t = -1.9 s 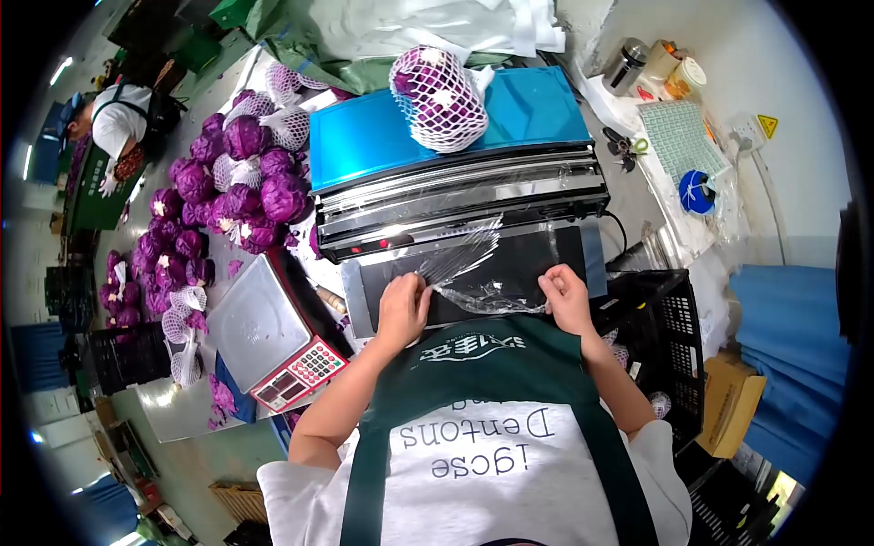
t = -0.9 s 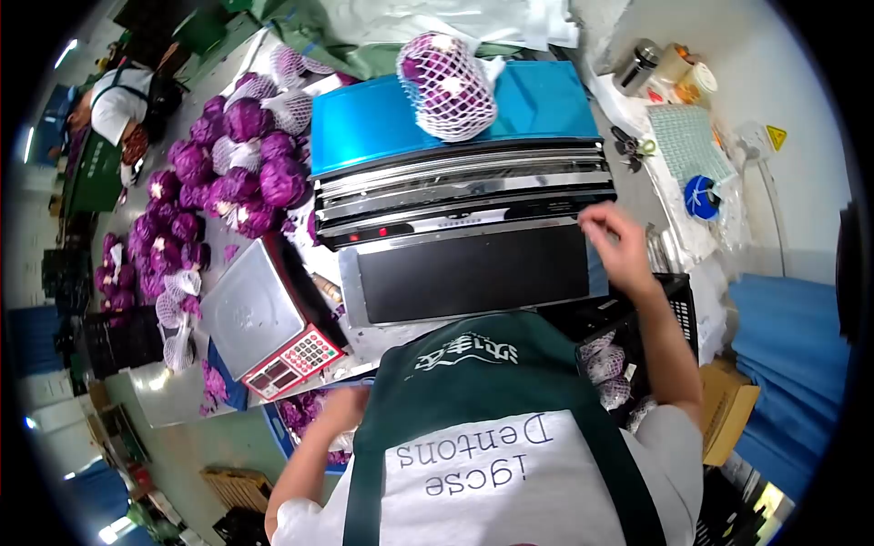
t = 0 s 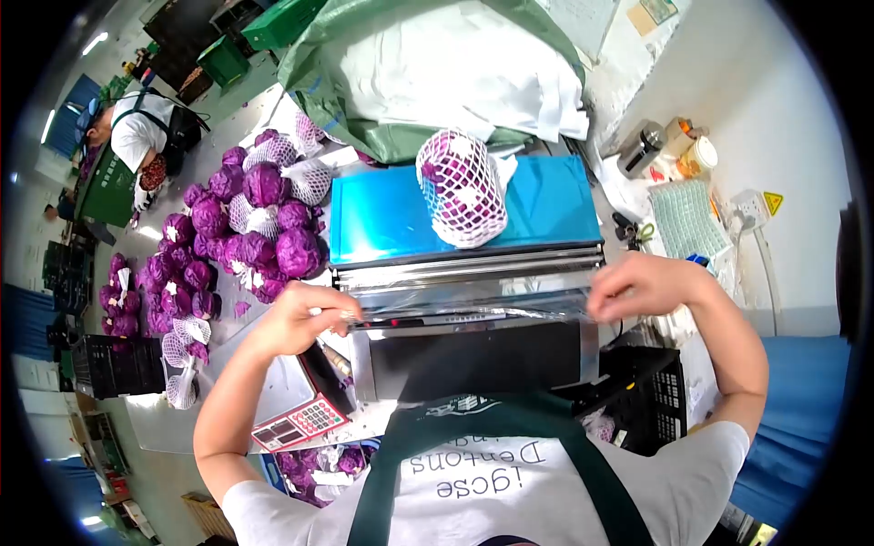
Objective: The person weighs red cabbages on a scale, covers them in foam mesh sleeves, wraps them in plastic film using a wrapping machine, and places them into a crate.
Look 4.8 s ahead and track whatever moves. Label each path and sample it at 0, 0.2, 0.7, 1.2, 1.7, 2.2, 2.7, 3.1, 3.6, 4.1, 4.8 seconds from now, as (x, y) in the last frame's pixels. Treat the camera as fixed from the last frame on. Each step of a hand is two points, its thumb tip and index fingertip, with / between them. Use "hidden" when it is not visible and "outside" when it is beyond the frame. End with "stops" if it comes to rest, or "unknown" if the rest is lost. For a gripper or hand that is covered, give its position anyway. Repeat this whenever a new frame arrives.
red cabbage pack in white foam mesh: (462, 188) (462, 188) (457, 192) (483, 327) (436, 401) (415, 426) (427, 425) (395, 504) (405, 486) (527, 520) (587, 483)
sheet of clear plastic film: (472, 300) (457, 176) (459, 193) (468, 326) (440, 385) (434, 416) (443, 416) (415, 507) (400, 476) (523, 517) (586, 482)
left hand: (344, 310)/(351, 312) (307, 145)/(317, 131) (443, 232)/(412, 152) (428, 341)/(458, 368) (368, 398)/(412, 426) (312, 406)/(322, 428) (413, 417)/(428, 418) (427, 491)/(473, 476) (407, 493)/(418, 482) outside/(560, 510) (611, 505)/(622, 489)
right hand: (607, 308)/(605, 309) (608, 111)/(595, 101) (473, 210)/(463, 149) (520, 321)/(504, 313) (514, 407)/(477, 418) (567, 405)/(549, 425) (511, 421)/(507, 433) (555, 523)/(542, 533) (407, 452)/(414, 448) (551, 498)/(527, 492) (616, 476)/(610, 470)

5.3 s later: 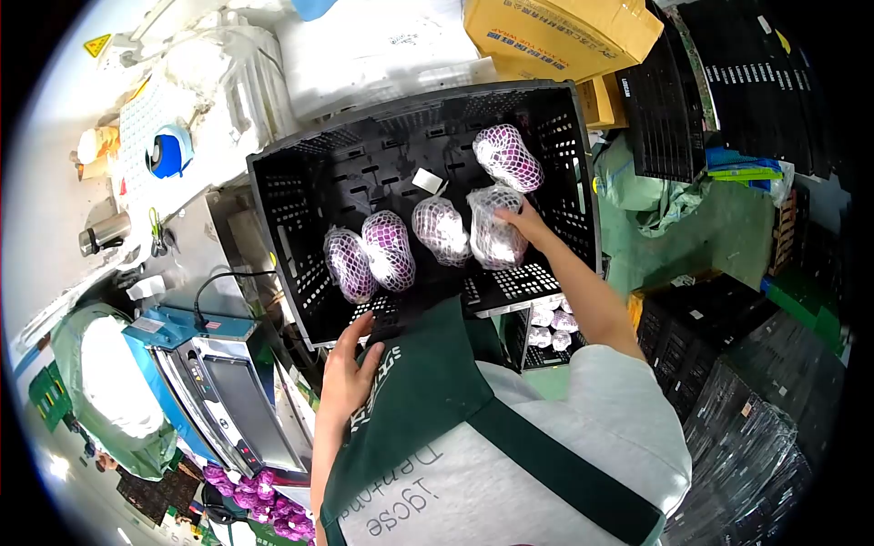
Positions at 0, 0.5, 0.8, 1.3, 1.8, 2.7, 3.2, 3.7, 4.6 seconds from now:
red cabbage pack in white foam mesh: (497, 227) (462, 231) (463, 231) (463, 231) hidden hidden hidden hidden hidden
sheet of clear plastic film: (497, 227) (462, 231) (463, 231) (463, 231) hidden hidden hidden hidden hidden
film-wrapped red cabbage in foam mesh: (508, 158) (508, 158) (478, 171) (526, 214) hidden hidden hidden hidden hidden
red cabbage: (243, 466) (243, 466) (243, 466) (243, 466) (243, 466) (245, 460) (245, 476) (278, 517) (310, 514)
small red cabbage: hidden hidden hidden hidden hidden (258, 485) (283, 486) stops
left hand: (382, 347)/(369, 315) (440, 299)/(434, 271) (463, 304)/(460, 282) (403, 334)/(394, 311) (296, 476)/(282, 467) (255, 505)/(256, 512) (278, 506)/(271, 512) (282, 531)/(278, 521) (314, 527)/(315, 525)
right hand: (492, 213)/(506, 198) (474, 204)/(478, 213) (484, 191)/(505, 151) (521, 242)/(539, 220) (260, 297)/(258, 283) (245, 472)/(226, 451) (238, 489)/(242, 470) (257, 524)/(258, 509) (177, 446)/(174, 441)

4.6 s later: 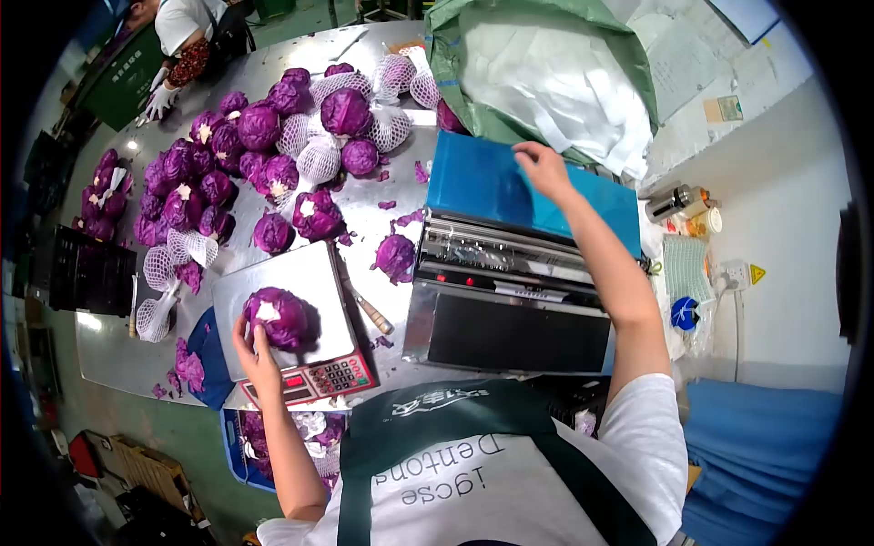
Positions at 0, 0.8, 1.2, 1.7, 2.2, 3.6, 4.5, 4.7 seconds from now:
red cabbage: (277, 318) (274, 323) (274, 323) (274, 323) (274, 323) (578, 189) stops
white foam mesh sleeve: hidden (523, 146) (447, 414) (388, 418) (269, 304) (574, 191) (577, 184) (577, 184)
sheet of clear plastic film: hidden hidden hidden hidden hidden hidden (639, 199) (571, 191)
left hand: (257, 328)/(245, 316) (232, 370)/(222, 357) (379, 391)/(351, 351) (305, 396)/(320, 394) (233, 332)/(230, 325) (567, 180)/(551, 158) (555, 150)/(562, 145) (524, 173)/(554, 144)
right hand: (515, 156)/(513, 149) (622, 88)/(623, 65) (383, 363)/(374, 354) (407, 390)/(374, 390) (305, 271)/(307, 262) (590, 203)/(595, 188) (695, 228)/(688, 219) (604, 197)/(605, 157)

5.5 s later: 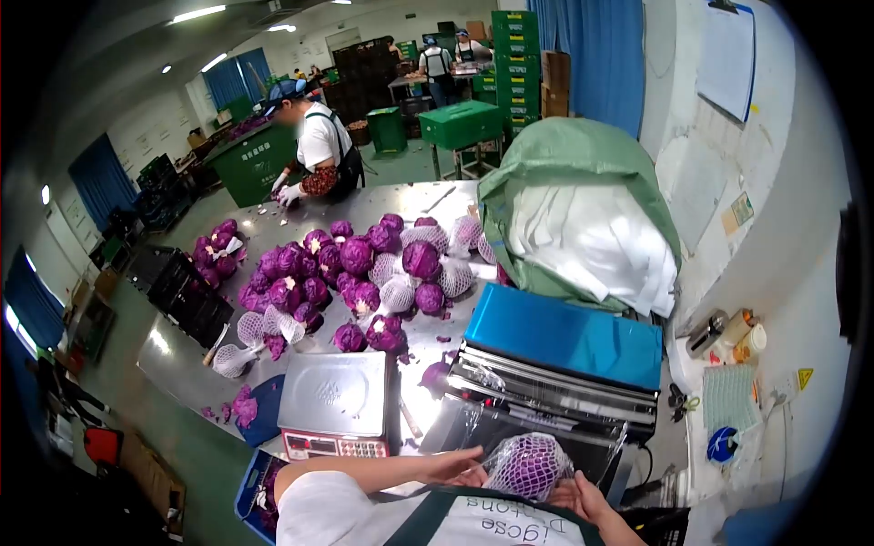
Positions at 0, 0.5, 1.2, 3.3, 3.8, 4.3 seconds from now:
red cabbage: (527, 467) (510, 489) outside hidden hidden hidden
white foam mesh sleeve: (527, 467) (508, 492) outside hidden hidden hidden
sheet of clear plastic film: (533, 449) (515, 485) outside hidden hidden hidden
red cabbage: (421, 259) (421, 259) hidden (334, 388) (313, 394) (313, 394)
white foam mesh sleeve: hidden hidden hidden (606, 311) (487, 477) (436, 465)
left hand: (481, 450)/(481, 479) (455, 459)/(444, 470) outside (332, 390)/(304, 374) (402, 438)/(374, 404) (372, 430)/(382, 434)
right hand: (572, 475)/(552, 487) (575, 507)/(567, 516) (599, 524)/(590, 508) (695, 285)/(690, 268) (457, 422)/(455, 419) (419, 423)/(392, 431)

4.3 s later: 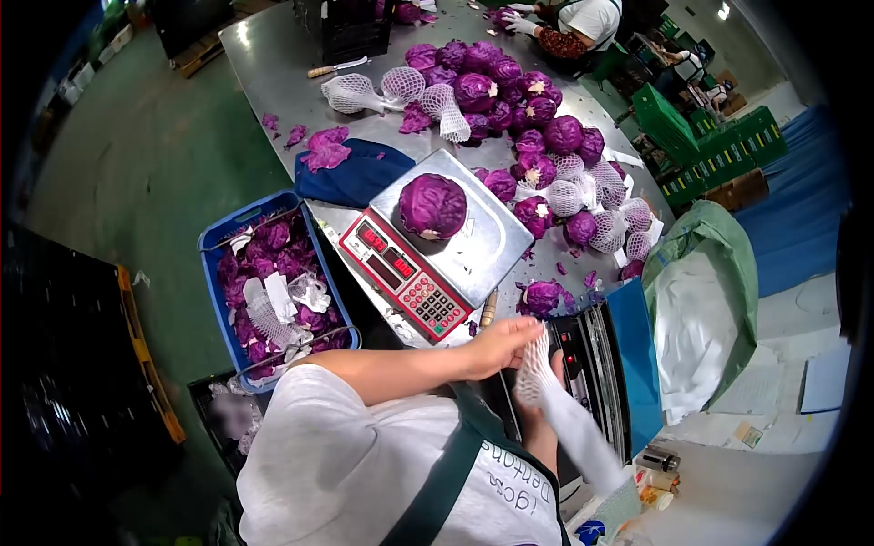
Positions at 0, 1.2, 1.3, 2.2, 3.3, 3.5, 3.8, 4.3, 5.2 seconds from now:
red cabbage: (432, 207) (470, 348) (499, 358) (655, 375) (647, 377) (647, 380) (634, 406) (544, 434) (509, 433)
white foam mesh sleeve: (563, 409) (481, 341) (501, 353) (661, 378) (653, 380) (653, 381) (641, 406) (550, 436) (513, 435)
sheet of clear plastic film: hidden hidden hidden hidden (653, 377) (653, 379) (640, 401) (557, 425) (515, 431)
left hand: (536, 331)/(541, 342) (450, 274)/(485, 288) (499, 277)/(521, 295) (663, 370)/(664, 343) (642, 348)/(669, 354) (638, 375)/(675, 355) (655, 396)/(638, 384) (550, 401)/(522, 425) (486, 427)/(486, 423)
right hand: (563, 354)/(537, 341) (541, 334)/(531, 334) (534, 359)/(526, 351) (652, 407)/(655, 403) (651, 403)/(675, 382) (636, 402)/(671, 383) (633, 441)/(644, 406) (559, 462)/(543, 454) (520, 429)/(511, 424)

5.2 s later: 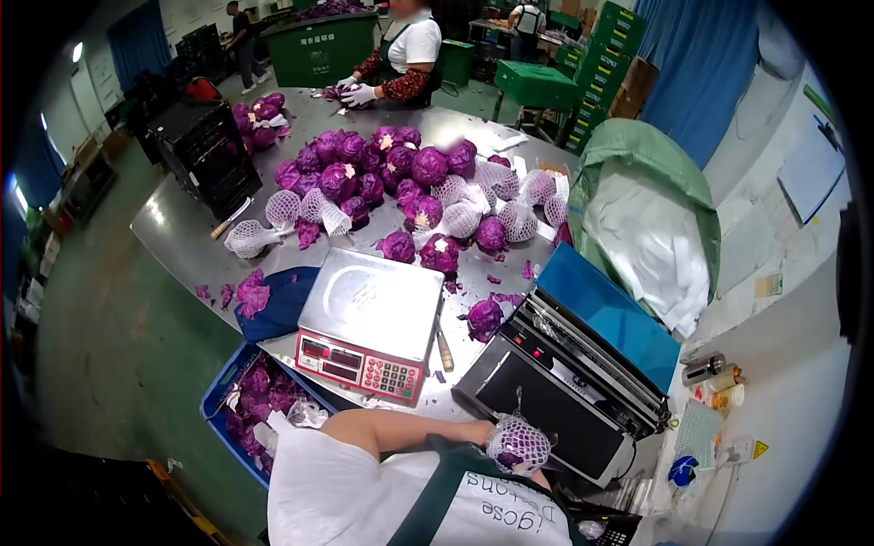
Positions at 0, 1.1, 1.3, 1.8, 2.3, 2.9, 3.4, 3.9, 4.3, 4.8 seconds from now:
red cabbage: (519, 445) outside outside hidden hidden hidden hidden hidden hidden hidden
white foam mesh sleeve: (519, 445) outside outside hidden hidden hidden hidden hidden hidden hidden
sheet of clear plastic film: (519, 441) outside outside hidden hidden hidden hidden hidden hidden hidden
red cabbage: (429, 167) (429, 167) (429, 167) (429, 167) (434, 162) (442, 174) (424, 173) (401, 197) (384, 294) (381, 307)
white foam mesh sleeve: hidden hidden hidden hidden hidden (593, 200) (650, 288) (661, 395) (562, 418) (527, 454)
left hand: (497, 450)/(498, 446) outside outside outside/(552, 543) (437, 154)/(427, 136) (447, 184)/(441, 145) (432, 186)/(407, 153) (407, 200)/(387, 181) (377, 322)/(393, 270) (485, 405)/(508, 360)
right hand: (513, 439)/(502, 439) outside outside outside (628, 288)/(626, 283) (593, 220)/(590, 202) (690, 265)/(692, 253) (643, 361)/(637, 341) (551, 369)/(554, 347) (508, 403)/(511, 395)

